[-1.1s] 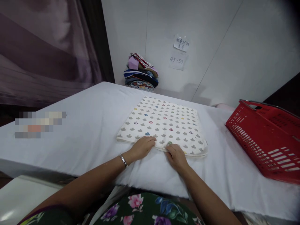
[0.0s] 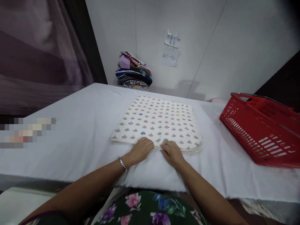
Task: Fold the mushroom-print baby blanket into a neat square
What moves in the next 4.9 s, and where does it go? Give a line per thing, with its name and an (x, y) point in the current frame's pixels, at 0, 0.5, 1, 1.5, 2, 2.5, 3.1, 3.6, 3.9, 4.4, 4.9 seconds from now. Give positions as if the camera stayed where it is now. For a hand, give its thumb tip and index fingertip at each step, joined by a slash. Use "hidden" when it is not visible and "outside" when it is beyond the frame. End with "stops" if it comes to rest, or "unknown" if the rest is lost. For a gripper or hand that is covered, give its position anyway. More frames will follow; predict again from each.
left hand: (151, 147)/(151, 150) (148, 145)/(150, 147) (148, 148)/(151, 147) (148, 145)/(149, 146) (148, 147)/(151, 146) (148, 145)/(149, 147) (146, 148)/(150, 148) (147, 148)/(150, 146) (139, 146)/(145, 145) (127, 142)/(133, 140) (138, 144)/(140, 142)
right hand: (162, 149)/(160, 148) (163, 149)/(161, 148) (163, 149)/(161, 148) (163, 149)/(161, 148) (163, 149)/(161, 147) (163, 149)/(161, 147) (163, 150)/(160, 148) (154, 149)/(151, 147) (152, 148)/(150, 147) stops

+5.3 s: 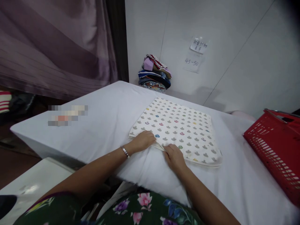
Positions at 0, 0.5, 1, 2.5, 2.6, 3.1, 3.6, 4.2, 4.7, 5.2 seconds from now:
left hand: (156, 142)/(155, 142) (155, 142)/(156, 145) (155, 145)/(155, 147) (153, 145)/(154, 146) (153, 144)/(154, 145) (153, 146)/(155, 147) (153, 145)/(154, 147) (150, 148)/(153, 149) (148, 148)/(152, 149) (142, 143)/(145, 144)
right hand: (165, 151)/(163, 149) (165, 151)/(163, 150) (165, 152)/(163, 150) (165, 151)/(163, 149) (165, 151)/(163, 149) (165, 152)/(163, 150) (165, 152)/(163, 150) (164, 152)/(162, 151) (161, 152)/(160, 151) (156, 149)/(155, 151)

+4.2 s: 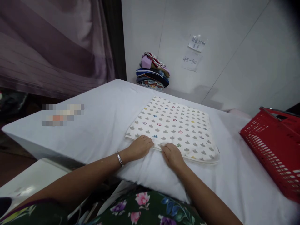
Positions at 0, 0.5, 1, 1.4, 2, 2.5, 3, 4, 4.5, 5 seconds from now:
left hand: (149, 147)/(152, 147) (147, 147)/(151, 147) (141, 142)/(144, 142) (122, 134)/(127, 133) (127, 134)/(123, 138) (127, 134)/(124, 137) (127, 132)/(125, 134) (138, 142)/(138, 145) (138, 143)/(138, 145) (139, 144)/(140, 147)
right hand: (163, 151)/(161, 149) (159, 150)/(158, 150) (155, 148)/(153, 149) (155, 148)/(151, 144) (155, 149)/(150, 144) (155, 149)/(150, 144) (154, 150)/(150, 145) (152, 151)/(148, 146) stops

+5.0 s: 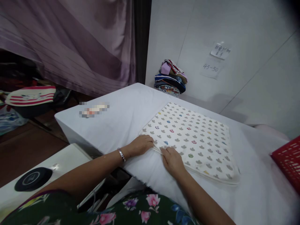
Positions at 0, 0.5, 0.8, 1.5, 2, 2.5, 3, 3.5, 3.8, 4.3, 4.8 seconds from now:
left hand: (153, 145)/(153, 148) (151, 148)/(152, 149) (152, 147)/(152, 149) (152, 147)/(152, 149) (153, 146)/(155, 147) (154, 147)/(154, 148) (150, 150)/(149, 152) (150, 150)/(151, 151) (150, 150)/(151, 150) (150, 149)/(152, 149) (141, 144)/(146, 142)
right hand: (164, 155)/(161, 149) (164, 155)/(160, 149) (164, 155)/(161, 149) (164, 155)/(161, 149) (164, 155)/(161, 149) (164, 155)/(161, 150) (164, 155)/(160, 149) (163, 155)/(160, 150) (156, 152)/(156, 150) (156, 151)/(156, 152) (155, 150)/(154, 150)

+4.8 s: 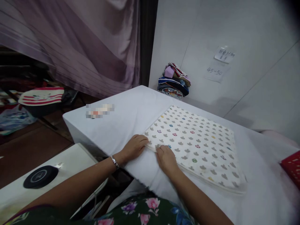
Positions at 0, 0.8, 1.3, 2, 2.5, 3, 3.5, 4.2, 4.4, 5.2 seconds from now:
left hand: (144, 146)/(150, 144) (140, 142)/(139, 143) (136, 146)/(138, 144) (141, 140)/(139, 141) (144, 145)/(145, 148) (143, 146)/(142, 149) (142, 148)/(142, 150) (145, 147)/(151, 146) (144, 146)/(149, 146) (146, 150)/(146, 152)

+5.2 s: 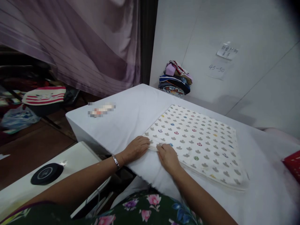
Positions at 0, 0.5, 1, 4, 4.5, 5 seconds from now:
white mushroom-print baby blanket: (195, 137) (196, 137) (195, 137) (189, 135) (187, 135) (188, 130)
left hand: (148, 148)/(148, 150) (147, 147)/(151, 146) (147, 147)/(150, 147) (174, 105)/(170, 105) (172, 101)/(170, 99) (179, 108)/(177, 104)

